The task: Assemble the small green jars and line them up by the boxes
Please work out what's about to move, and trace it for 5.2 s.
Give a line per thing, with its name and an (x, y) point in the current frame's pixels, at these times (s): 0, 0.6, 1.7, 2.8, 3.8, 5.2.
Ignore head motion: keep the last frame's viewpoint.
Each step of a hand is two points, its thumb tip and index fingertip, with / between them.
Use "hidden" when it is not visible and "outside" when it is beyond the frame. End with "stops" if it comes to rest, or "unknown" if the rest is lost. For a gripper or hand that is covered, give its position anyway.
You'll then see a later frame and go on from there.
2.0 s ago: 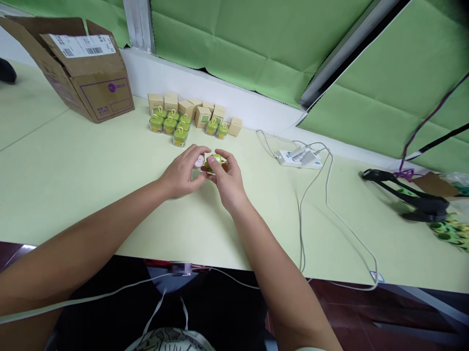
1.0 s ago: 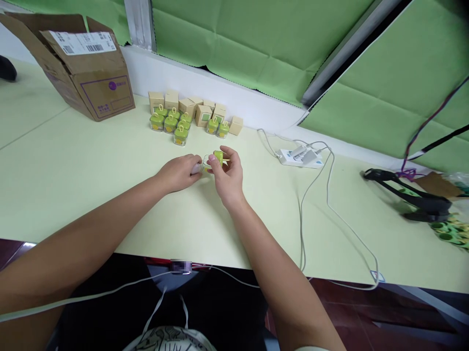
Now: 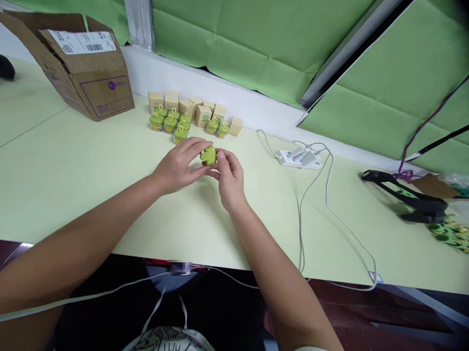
yellow loop handle: hidden hidden hidden (206, 157) (201, 150) (182, 161)
left hand: (210, 167)/(216, 147) (208, 168)/(217, 149) (208, 153)/(210, 152) (204, 158)/(199, 158) (206, 154)/(204, 148) (187, 165)/(183, 163)
right hand: (219, 151)/(213, 153) (219, 155)/(220, 157) (220, 153)/(219, 153) (206, 165)/(217, 150) (208, 162)/(213, 149) (211, 173)/(220, 176)

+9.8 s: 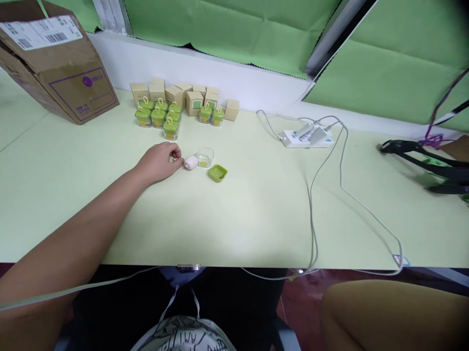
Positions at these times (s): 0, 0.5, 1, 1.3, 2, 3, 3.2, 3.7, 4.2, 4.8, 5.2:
green jar lid: (217, 173) (217, 173) (217, 173) (217, 173) (217, 173) (201, 162) (197, 158) (200, 152) (202, 154) (203, 153) (200, 150)
yellow loop handle: (174, 158) (172, 158) (170, 153) (169, 133) (199, 153) (211, 146) (200, 159) hidden hidden hidden hidden
left hand: (180, 161)/(179, 159) (175, 161)/(175, 158) (171, 157)/(173, 157) (171, 138)/(172, 124) (200, 149)/(198, 147) (196, 175)/(203, 159) (195, 166)/(200, 151) (202, 165)/(201, 144) (204, 166)/(203, 144) (204, 166)/(204, 144) (202, 163)/(202, 142)

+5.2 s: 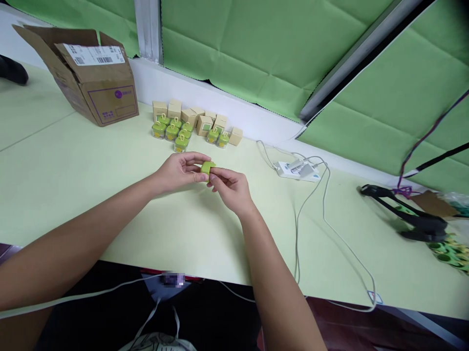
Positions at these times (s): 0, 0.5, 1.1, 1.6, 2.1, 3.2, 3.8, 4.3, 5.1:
left hand: (209, 179)/(210, 161) (209, 180)/(210, 161) (210, 181)/(211, 162) (210, 183)/(212, 164) (210, 182)/(212, 163) (211, 183)/(216, 165) (211, 184)/(216, 166) (210, 187)/(216, 168) (198, 181)/(201, 173)

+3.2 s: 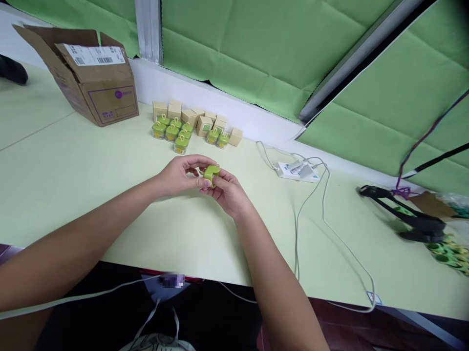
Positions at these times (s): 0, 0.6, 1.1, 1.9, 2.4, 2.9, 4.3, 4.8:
small pale pink roll: hidden hidden hidden (194, 175) (193, 175) (202, 165) hidden hidden
left hand: (211, 184)/(216, 166) (211, 185)/(216, 166) (210, 187)/(216, 168) (198, 182)/(201, 173) (195, 180)/(200, 174) (202, 173)/(204, 159) (184, 170)/(182, 178) (209, 186)/(215, 168)
right hand: (208, 176)/(204, 170) (207, 176)/(204, 170) (205, 177)/(204, 173) (211, 170)/(213, 171) (209, 173)/(210, 176) (209, 172)/(203, 175) (213, 171)/(208, 174) (207, 172)/(207, 185)

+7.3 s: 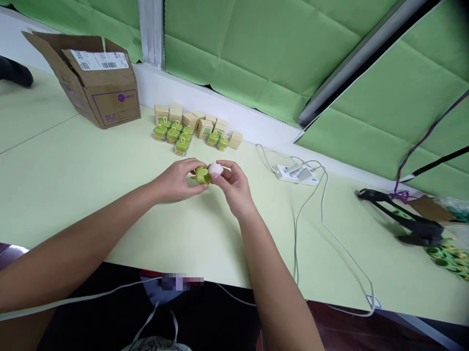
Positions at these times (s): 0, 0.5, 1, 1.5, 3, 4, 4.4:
small pale pink roll: (215, 171) (214, 171) (213, 171) (211, 171) (209, 175) (204, 172) (204, 173)
left hand: (207, 186)/(210, 174) (210, 185)/(211, 170) (208, 182)/(211, 166) (208, 181)/(211, 166) (205, 180)/(211, 167) (201, 171)/(207, 166) (202, 173)/(208, 167)
right hand: (212, 173)/(217, 164) (210, 175)/(213, 162) (210, 177)/(213, 165) (208, 178)/(211, 165) (203, 182)/(212, 171) (206, 175)/(214, 167) (208, 174)/(213, 169)

